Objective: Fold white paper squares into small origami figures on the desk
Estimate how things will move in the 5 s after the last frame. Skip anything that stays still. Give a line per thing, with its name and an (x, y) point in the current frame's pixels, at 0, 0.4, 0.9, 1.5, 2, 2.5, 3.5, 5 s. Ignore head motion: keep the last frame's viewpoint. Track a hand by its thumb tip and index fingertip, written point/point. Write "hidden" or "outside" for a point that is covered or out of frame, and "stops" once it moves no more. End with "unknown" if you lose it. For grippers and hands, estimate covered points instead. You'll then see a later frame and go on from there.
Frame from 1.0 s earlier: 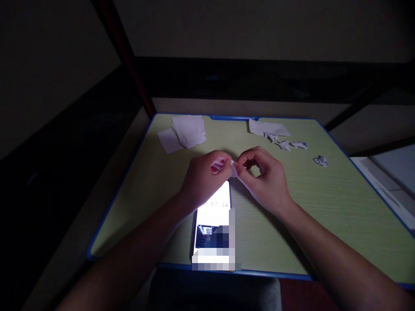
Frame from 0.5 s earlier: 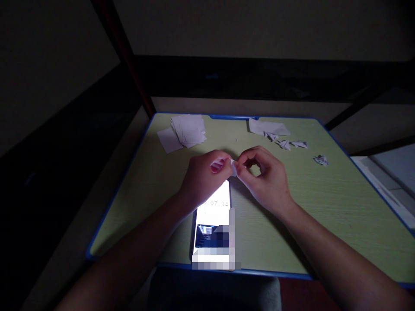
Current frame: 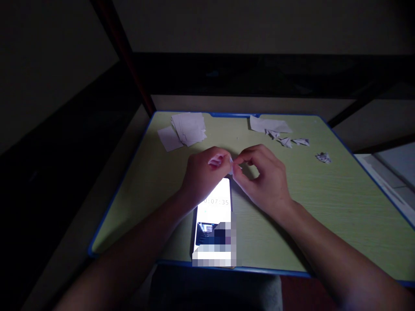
left hand: (228, 159)/(231, 160) (228, 157)/(232, 158) (230, 159)/(233, 160) (232, 160)/(233, 160) (227, 156)/(230, 157) (224, 152)/(228, 154) (230, 150)/(231, 153) (229, 150)/(232, 152)
right hand: (235, 166)/(236, 167) (236, 166)/(237, 168) (234, 166)/(235, 168) (235, 166)/(237, 169) (234, 167)/(234, 167) (234, 166)/(232, 164) (235, 166)/(230, 164) (228, 164)/(232, 156)

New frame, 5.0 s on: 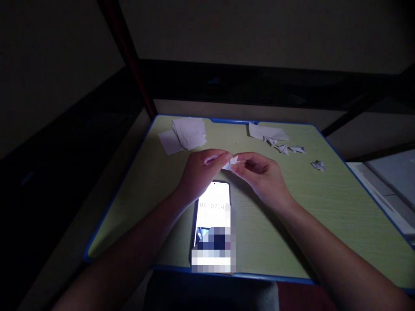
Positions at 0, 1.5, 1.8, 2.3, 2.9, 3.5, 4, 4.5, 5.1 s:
small folded white origami paper: (230, 163) (233, 175) (233, 175) (234, 175) (233, 175) (231, 172) (228, 168) (228, 170) (229, 164)
left hand: (229, 156)/(233, 158) (228, 162)/(232, 163) (229, 162)/(232, 165) (230, 163)/(234, 164) (229, 164)/(233, 166) (227, 164)/(230, 166) (225, 158)/(227, 162) (225, 158)/(227, 161) (228, 159)/(229, 161)
right hand: (229, 169)/(233, 161) (229, 169)/(232, 172) (231, 168)/(233, 171) (231, 168)/(235, 171) (230, 170)/(235, 174) (229, 169)/(231, 172) (226, 173)/(231, 171) (228, 171)/(232, 180) (229, 171)/(233, 176)

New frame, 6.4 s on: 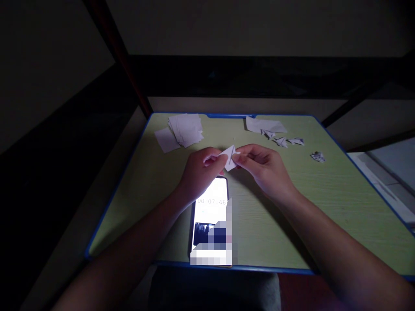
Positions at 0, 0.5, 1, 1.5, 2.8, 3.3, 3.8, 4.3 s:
small folded white origami paper: (230, 159) (234, 156) (232, 158) (233, 161) (230, 153) (238, 155) (247, 145) (244, 148)
left hand: (228, 158)/(227, 163) (237, 165)/(237, 168) (236, 167)/(236, 169) (232, 162)/(231, 164) (222, 152)/(222, 158) (225, 157)/(219, 156) (230, 199)/(205, 175) (231, 197)/(209, 175)
right hand: (231, 158)/(233, 158) (238, 155)/(240, 157) (240, 152)/(240, 152) (240, 152)/(241, 155) (229, 162)/(231, 160) (245, 147)/(246, 150) (256, 137)/(255, 140) (251, 142)/(252, 144)

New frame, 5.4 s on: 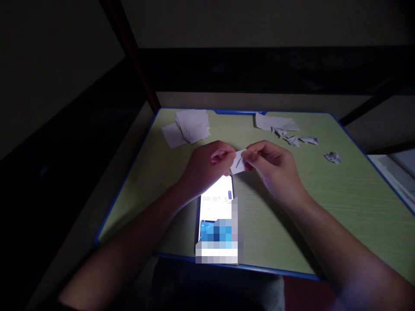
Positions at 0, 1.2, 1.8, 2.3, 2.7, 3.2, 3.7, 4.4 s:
left hand: (234, 157)/(234, 159) (223, 158)/(227, 156) (228, 160)/(228, 159) (229, 162)/(229, 160) stops
right hand: (243, 154)/(245, 157) (239, 154)/(239, 158) (241, 156)/(242, 158) (240, 157)/(242, 158) (239, 158)/(242, 160) (239, 158)/(242, 160) (239, 159)/(242, 161) (239, 161)/(244, 166)

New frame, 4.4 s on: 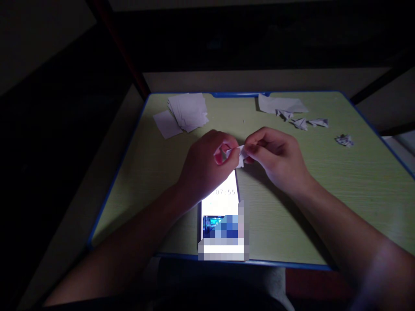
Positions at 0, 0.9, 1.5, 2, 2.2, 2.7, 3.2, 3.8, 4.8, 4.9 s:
left hand: (233, 150)/(234, 151) (233, 151)/(235, 152) (230, 152)/(231, 152) (231, 151)/(232, 153) (234, 151)/(234, 154) (240, 152)/(240, 153) (236, 151)/(238, 152) (241, 153)/(236, 137) (244, 154)/(238, 150) (245, 155)/(239, 150)
right hand: (242, 148)/(249, 153) (241, 146)/(244, 150) (239, 152)/(239, 152) (240, 150)/(241, 151) (241, 148)/(243, 150) (245, 146)/(247, 150) (246, 144)/(246, 148) (246, 146)/(248, 148) (241, 145)/(238, 141) (240, 147)/(239, 142)

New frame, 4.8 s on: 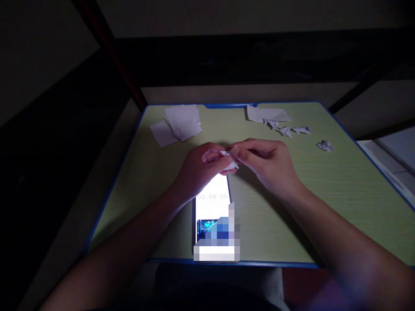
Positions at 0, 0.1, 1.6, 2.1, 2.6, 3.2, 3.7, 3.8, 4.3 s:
right hand: (230, 154)/(227, 150) (229, 155)/(228, 151) (236, 153)/(236, 155) (233, 152)/(233, 155) (228, 158)/(228, 153) (229, 158)/(227, 155) (234, 154)/(231, 155) (235, 153)/(232, 155) (236, 152)/(234, 153)

